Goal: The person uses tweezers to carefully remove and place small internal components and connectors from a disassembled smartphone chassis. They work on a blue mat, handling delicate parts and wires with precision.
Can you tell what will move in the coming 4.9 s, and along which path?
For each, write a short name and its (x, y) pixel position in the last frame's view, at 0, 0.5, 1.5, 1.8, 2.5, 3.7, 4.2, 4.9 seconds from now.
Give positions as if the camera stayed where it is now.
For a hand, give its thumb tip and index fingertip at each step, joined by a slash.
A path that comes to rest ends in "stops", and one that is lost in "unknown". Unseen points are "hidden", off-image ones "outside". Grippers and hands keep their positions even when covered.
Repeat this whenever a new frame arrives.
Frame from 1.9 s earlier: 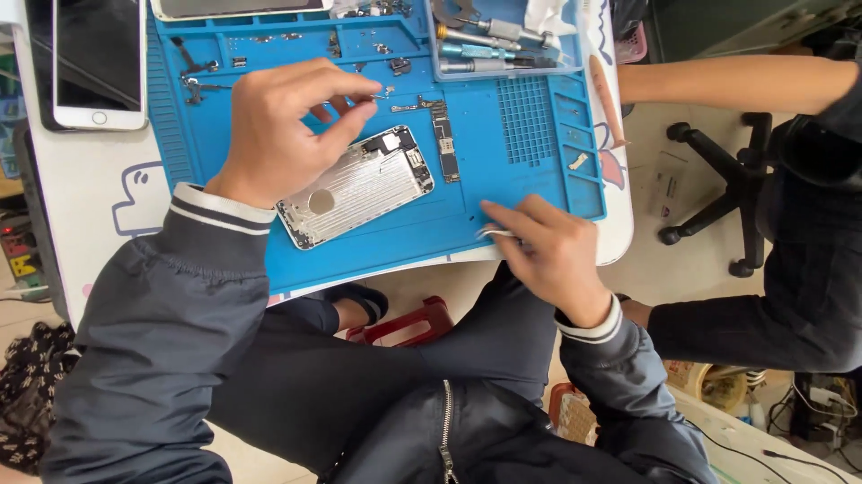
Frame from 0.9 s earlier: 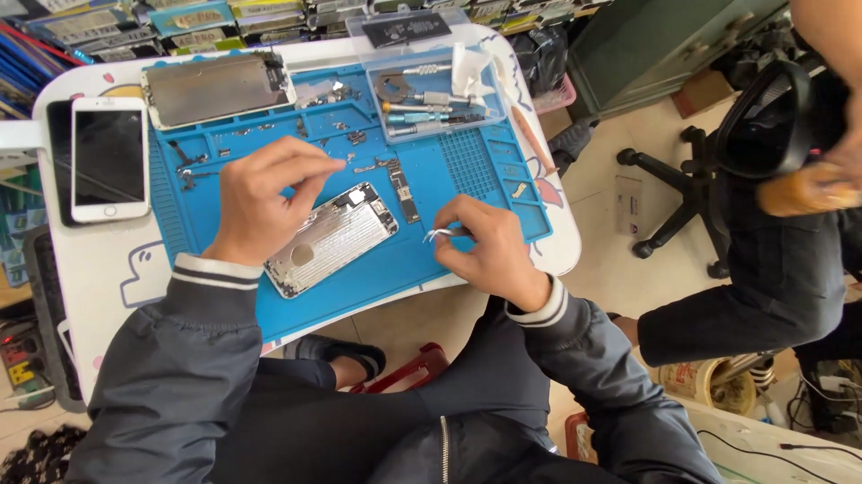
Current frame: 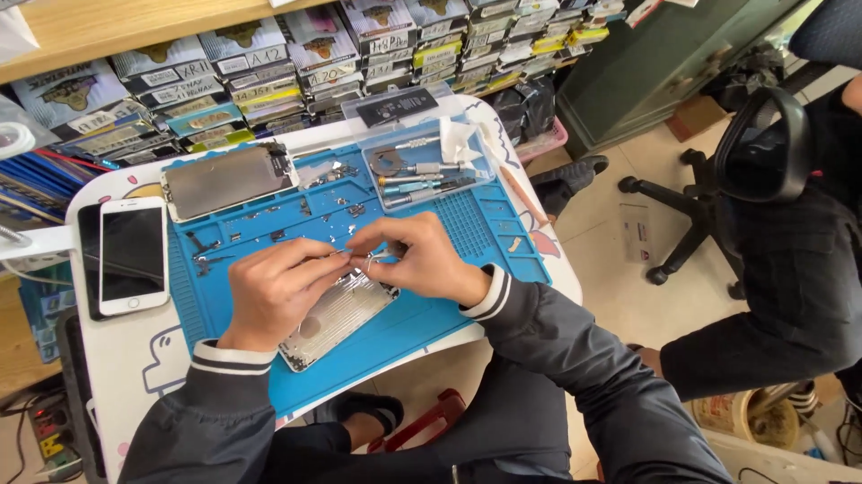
curved metal tweezers: (382, 254) (380, 254) (470, 306) (462, 304) stops
tiny metal phone component: (347, 254) (343, 254) (338, 253) (331, 248) (340, 254) stops
left hand: (343, 252)/(348, 258) (337, 245)/(337, 256) (339, 252)/(337, 256) (330, 248)/(330, 248) (333, 251)/(338, 254) (330, 256)/(335, 259) (325, 245)/(337, 253) (327, 246)/(333, 256)
right hand: (359, 256)/(347, 248) (363, 253)/(347, 248) (460, 297)/(457, 290) (366, 238)/(359, 238) (344, 247)/(343, 257) (341, 253)/(340, 258) (353, 235)/(354, 240) (350, 239)/(347, 248)

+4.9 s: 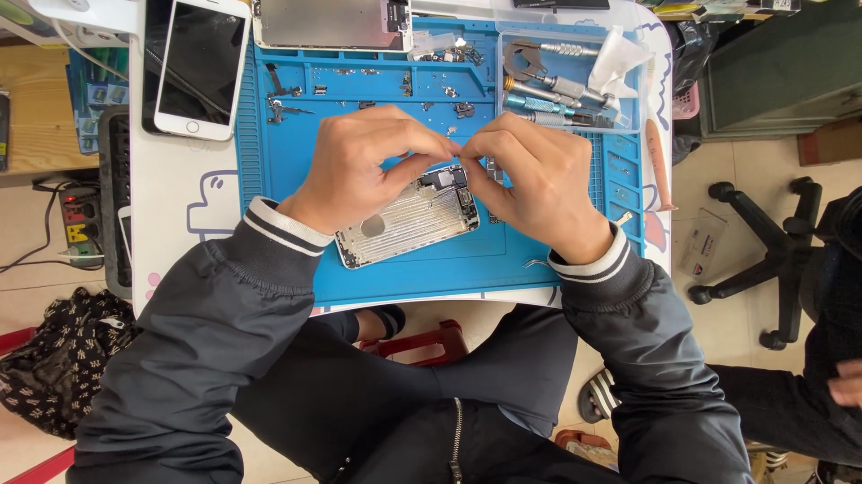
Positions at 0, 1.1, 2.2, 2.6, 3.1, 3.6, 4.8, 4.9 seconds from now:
tiny metal phone component: (458, 153) (455, 156) (454, 155) (448, 157) (444, 158) (445, 157) (440, 175) (439, 176)
left hand: (441, 144)/(448, 160) (438, 139)/(449, 157) (437, 147)/(449, 159) (436, 151)/(445, 159) (438, 151)/(444, 160) (436, 157)/(442, 163) (441, 176)/(442, 181) (444, 178)/(438, 183)
right hand: (468, 145)/(465, 156) (459, 162)/(458, 163) (460, 150)/(452, 157) (457, 151)/(449, 160) (455, 150)/(446, 159) (456, 148)/(447, 160) (442, 172)/(445, 175) (441, 175)/(441, 176)

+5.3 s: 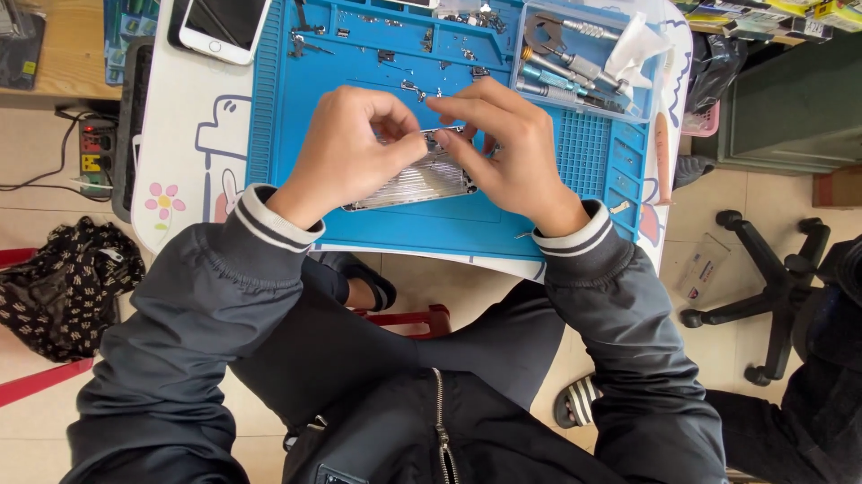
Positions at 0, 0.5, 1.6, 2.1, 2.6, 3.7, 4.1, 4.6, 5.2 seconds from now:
left hand: (421, 138)/(418, 155) (406, 147)/(404, 153) (417, 154)/(406, 160) (425, 147)/(414, 152) (424, 146)/(416, 150) (429, 147)/(417, 155) (431, 147)/(422, 153) (433, 146)/(421, 150) (416, 151)/(407, 130)
right hand: (437, 131)/(430, 107) (439, 140)/(439, 144) (439, 140)/(438, 150) (440, 140)/(438, 149) (435, 146)/(438, 149) (436, 146)/(440, 143) stops

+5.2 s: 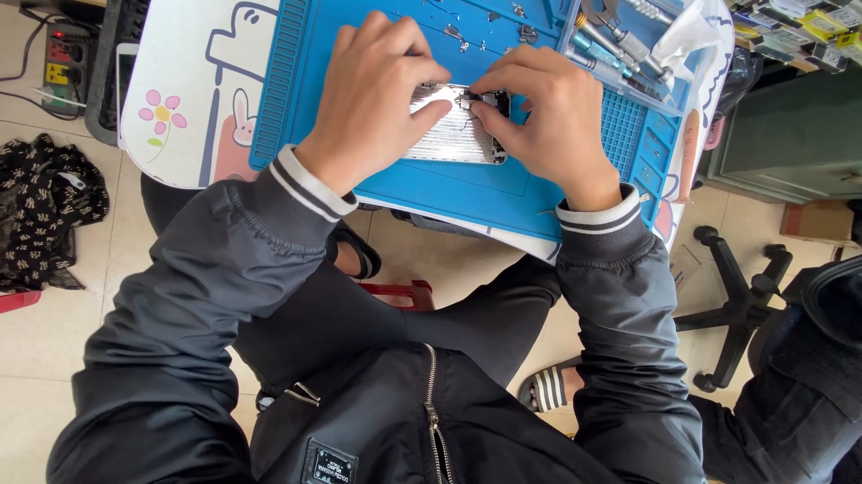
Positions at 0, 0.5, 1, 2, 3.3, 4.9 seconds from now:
curved metal tweezers: (550, 210) (550, 210) (550, 210) (550, 210) (560, 192) (553, 194)
silver smartphone chassis: (439, 126) (439, 126) (439, 126) (435, 121) (456, 154) (459, 148)
left hand: (450, 102)/(446, 77) (454, 89)/(452, 78) (452, 84)/(452, 80) (441, 77)/(444, 80) (423, 96)/(464, 124) (442, 85)/(456, 68)
right hand: (473, 97)/(474, 92) (474, 89)/(467, 90) (471, 86)/(470, 98) (521, 112)/(520, 113) (557, 187)/(549, 173) (547, 187)/(548, 172)

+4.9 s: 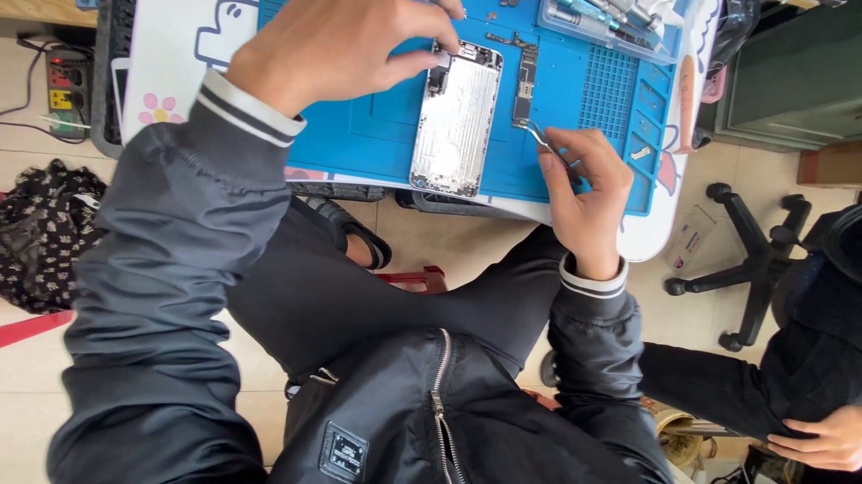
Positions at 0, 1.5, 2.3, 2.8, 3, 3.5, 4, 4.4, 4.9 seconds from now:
curved metal tweezers: (552, 151) (472, 28) (470, 29) outside outside (455, 31) (444, 33) (443, 36) outside
left hand: (433, 59)/(445, 41) (436, 67)/(435, 78) (443, 71)/(439, 66) (467, 74)/(471, 59) (466, 35)/(473, 33) (464, 15)/(454, 4) (466, 32)/(453, 29) (462, 29)/(460, 17) (464, 37)/(461, 36)
right hand: (548, 150)/(547, 135) (489, 78)/(478, 76) (497, 76)/(488, 80) (504, 51)/(500, 51) (519, 43)/(514, 44) (483, 77)/(475, 83) (477, 81)/(469, 86) (475, 84)/(466, 90) (511, 48)/(505, 49)

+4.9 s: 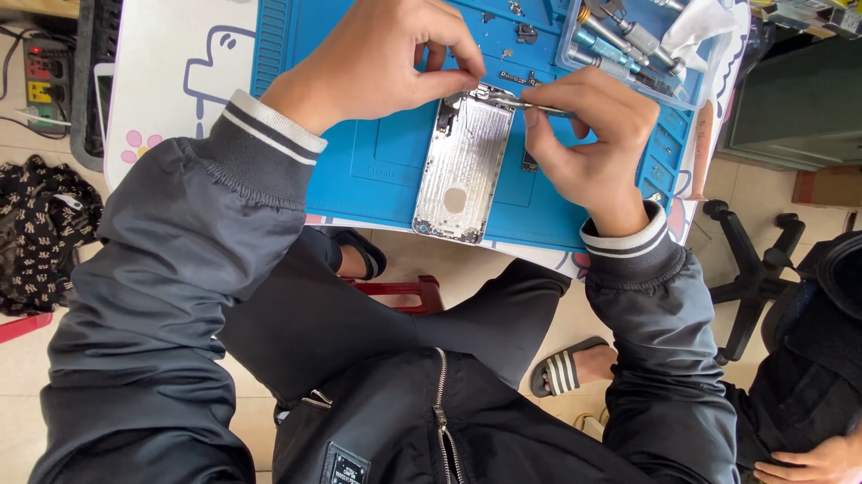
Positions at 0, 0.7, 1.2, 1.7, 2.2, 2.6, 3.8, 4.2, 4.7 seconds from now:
curved metal tweezers: (528, 105) (539, 95) (544, 93) (558, 85) (556, 86) (552, 85) (559, 110) (530, 131) (560, 107)
left hand: (478, 81)/(474, 79) (486, 90)/(478, 81) (487, 82)/(479, 72) (493, 62)/(494, 63) (495, 72)/(483, 61) (495, 75)/(459, 66) (451, 107)/(430, 81) (453, 88)/(431, 88) (461, 88)/(443, 86)
right hand: (529, 103)/(522, 102) (530, 91)/(524, 88) (534, 88)/(526, 83) (550, 80)/(547, 69) (545, 83)/(541, 73) (543, 84)/(538, 73) (548, 103)/(540, 105) (529, 129)/(523, 131) (552, 105)/(547, 104)

